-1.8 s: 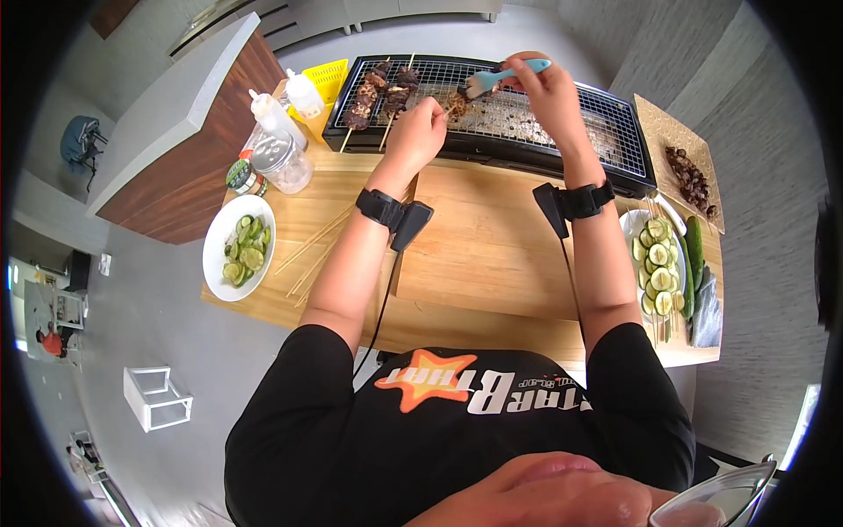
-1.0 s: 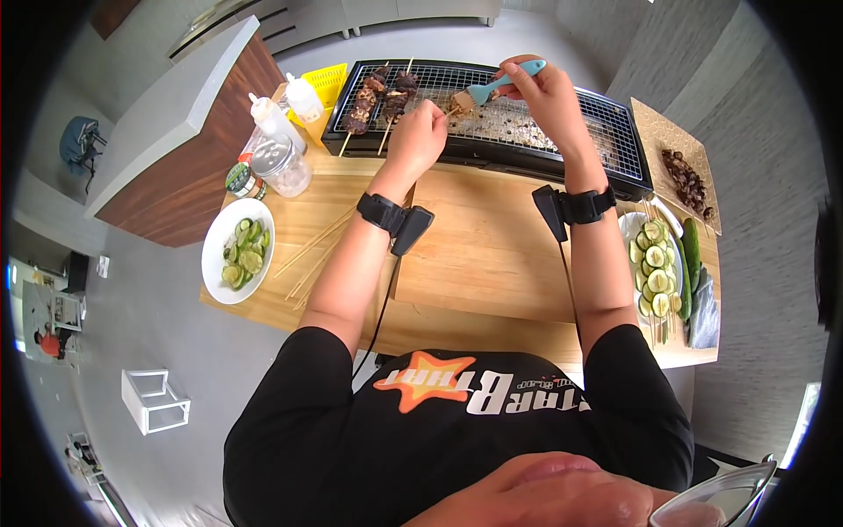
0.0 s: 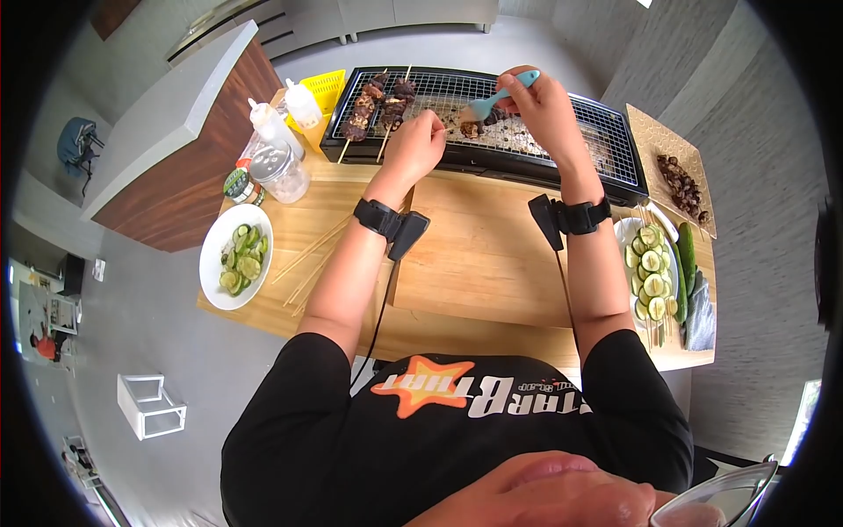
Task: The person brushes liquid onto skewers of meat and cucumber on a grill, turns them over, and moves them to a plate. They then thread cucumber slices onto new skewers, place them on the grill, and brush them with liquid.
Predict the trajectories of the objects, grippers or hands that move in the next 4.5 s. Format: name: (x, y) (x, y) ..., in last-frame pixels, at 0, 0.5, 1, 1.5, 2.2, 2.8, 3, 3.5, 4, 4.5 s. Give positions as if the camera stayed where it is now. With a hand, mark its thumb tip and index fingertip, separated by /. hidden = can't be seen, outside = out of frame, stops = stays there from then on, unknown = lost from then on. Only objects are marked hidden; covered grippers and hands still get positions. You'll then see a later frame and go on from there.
light blue basting brush: (502, 95) (576, 86) (561, 215) (701, 217) (690, 145) (578, 83) (570, 86) (540, 98) (540, 104) (557, 112)
grilled meat skewer: (493, 116) (488, 109) (573, 131) (676, 163) (682, 189) (682, 189) (682, 189) hidden hidden hidden
dark grilled meat skewer: (396, 104) (396, 104) (396, 104) (396, 104) (396, 104) (491, 99) (496, 109) stops
left hand: (442, 131)/(436, 130) (444, 126)/(443, 127) (538, 169)/(546, 177) (547, 204)/(538, 205) (391, 147)/(370, 137) (449, 125)/(449, 129) (456, 132)/(454, 137) stops
right hand: (506, 78)/(505, 81) (560, 69)/(548, 84) (542, 168)/(531, 176) (681, 200)/(681, 209) (690, 100)/(680, 117) (585, 77)/(581, 72) (577, 79)/(574, 76) (547, 97)/(545, 93) (555, 105)/(553, 98) (569, 114)/(568, 104)

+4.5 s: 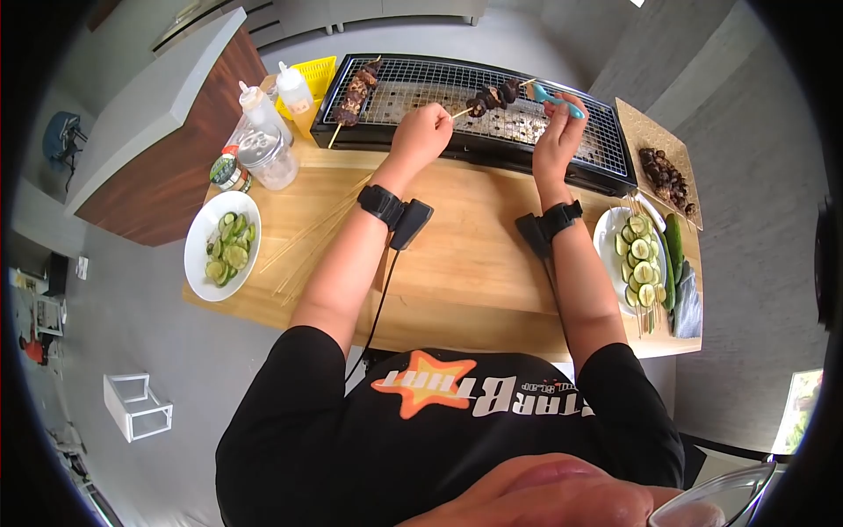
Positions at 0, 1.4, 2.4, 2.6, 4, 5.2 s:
light blue basting brush: (552, 101) (496, 73) (477, 90) (470, 99) (629, 98) (536, 73)
dark grilled meat skewer: (491, 97) (480, 97) (469, 93) (482, 90) hidden hidden
chunky grilled meat skewer: (354, 95) (354, 95) (354, 95) (354, 95) (357, 93) (467, 99)
left hand: (448, 119)/(445, 122) (437, 114)/(435, 112) (439, 108)/(435, 113) (457, 113)/(458, 117) (337, 135)/(324, 134) (426, 112)/(427, 117)
right hand: (564, 104)/(563, 95) (508, 58)/(502, 57) (467, 93)/(478, 105) (457, 102)/(474, 113) (641, 79)/(631, 91) (534, 68)/(536, 63)

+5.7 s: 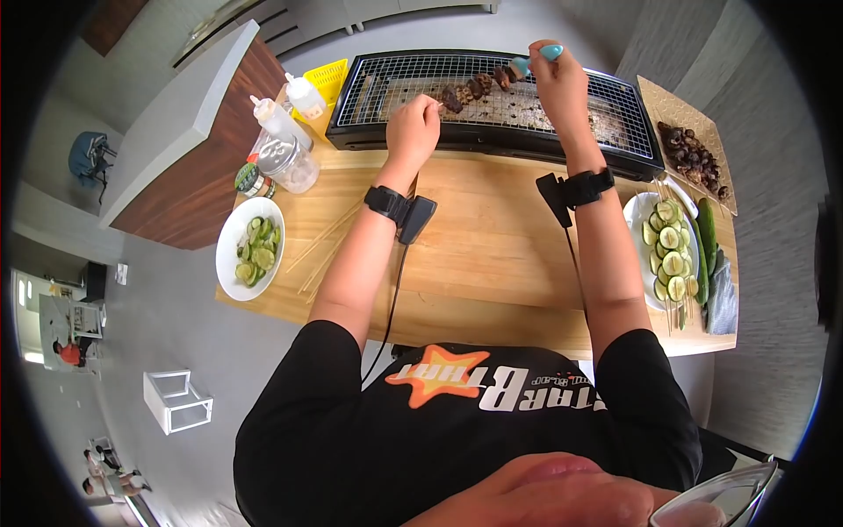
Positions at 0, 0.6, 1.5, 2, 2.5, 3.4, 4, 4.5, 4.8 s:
light blue basting brush: (533, 59) (510, 63) (541, 53) (498, 70) (512, 66) (522, 61) (556, 135) (623, 208) (717, 172)
chunky grilled meat skewer: (477, 89) (477, 88) (480, 87) (478, 92) (477, 93) (464, 51) (499, 60) (559, 112) (680, 127)
right hand: (534, 53)/(535, 51) (511, 55)/(511, 53) (540, 50)/(539, 46) (498, 56)/(497, 57) (517, 54)/(517, 54) (498, 59)/(513, 73) (514, 109)/(526, 127) (598, 181)/(593, 183) (704, 169)/(712, 177)

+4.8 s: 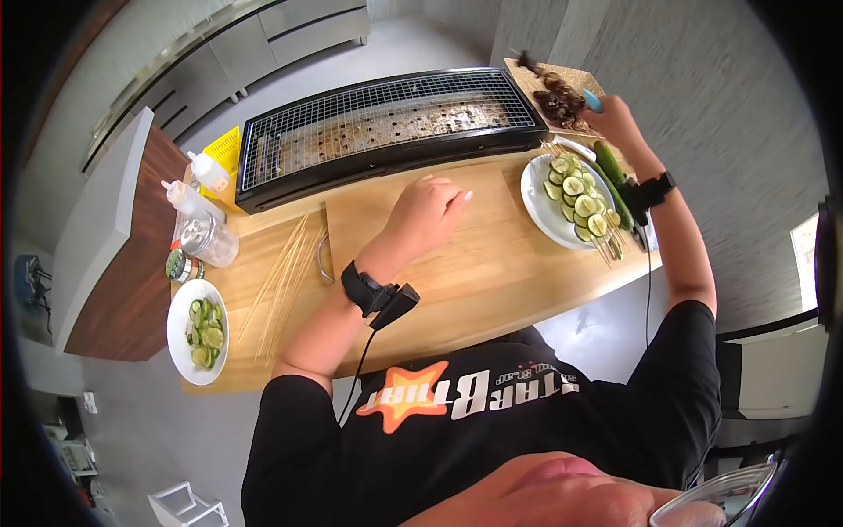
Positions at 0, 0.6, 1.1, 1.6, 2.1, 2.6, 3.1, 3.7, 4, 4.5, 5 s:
light blue basting brush: (599, 112) (600, 111) (522, 239) (540, 240) (543, 249) stops
chunky grilled meat skewer: (555, 88) (564, 104) stops
cucumber slice skewer: hidden hidden hidden (587, 195) (587, 195) (582, 193) (449, 203) (425, 229) stops
left hand: (469, 196)/(451, 210) (469, 199)/(458, 195) (502, 258)/(495, 254) (467, 281)/(462, 274) (470, 268)/(465, 268) (463, 265)/(458, 268) (415, 214)/(432, 209) (399, 206)/(420, 203) (420, 220)/(437, 224) (431, 233)/(443, 230) (410, 216)/(428, 212)
right hand: (584, 114)/(595, 118) (589, 115)/(596, 114) (526, 267)/(521, 252) (546, 275)/(544, 254) (601, 249)/(607, 235) (615, 239)/(617, 241) (499, 260)/(491, 267) (476, 285)/(471, 290) stops

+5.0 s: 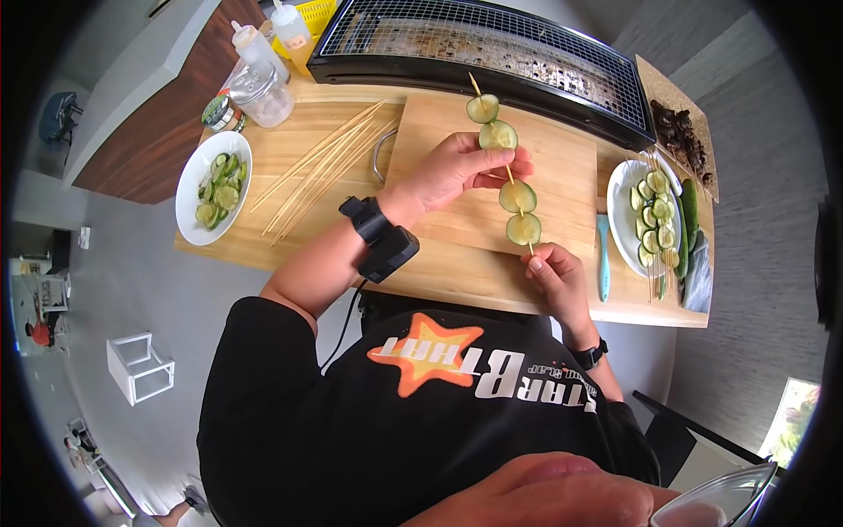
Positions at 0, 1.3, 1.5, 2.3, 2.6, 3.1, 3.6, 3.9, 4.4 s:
cucumber slice skewer: (508, 170) (511, 163) (514, 164) (518, 161) (515, 162) (526, 144) (444, 29) (369, 12) (356, 22)
left hand: (506, 149)/(523, 155) (526, 189)/(534, 201) (526, 187)/(539, 200) (535, 220)/(546, 220) (533, 229)/(539, 227) (540, 212)/(554, 222) (441, 90)/(446, 107) (365, 45)/(371, 55) (349, 52)/(326, 57)
right hand: (532, 260)/(526, 262) (535, 257)/(526, 260) (535, 258)/(527, 260) (538, 256)/(530, 258) (537, 256)/(529, 258) (541, 250)/(528, 252) (561, 254)/(549, 249) (615, 269)/(606, 261) (683, 273)/(680, 267)

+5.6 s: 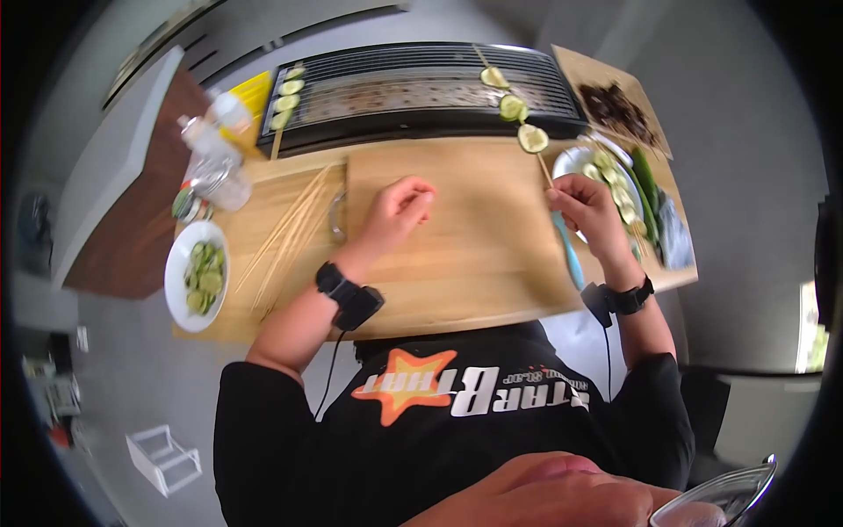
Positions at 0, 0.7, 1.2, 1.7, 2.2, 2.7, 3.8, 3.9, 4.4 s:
cucumber slice skewer: (514, 109) (317, 84) (314, 91) stops
cucumber slice skewer: hidden hidden hidden (605, 198) (604, 196) (494, 127) (344, 93) (346, 92) (334, 88)
cucumber slice skewer: hidden hidden hidden (600, 207) (599, 205) (494, 136) (379, 81) (377, 81) (361, 83)
left hand: (430, 197)/(435, 198) (363, 171)/(369, 175) (376, 170)/(379, 170) (389, 174)/(392, 173) (387, 171)/(393, 175) (464, 202)/(475, 204) (345, 126)/(356, 137) (348, 132)/(355, 143) (335, 123)/(345, 134)
right hand: (551, 194)/(549, 193) (316, 124)/(321, 131) (357, 175)/(349, 163) (623, 247)/(630, 235) (620, 261)/(623, 259) (512, 201)/(509, 207) (384, 121)/(383, 131) (380, 125)/(378, 132) (364, 127)/(360, 134)

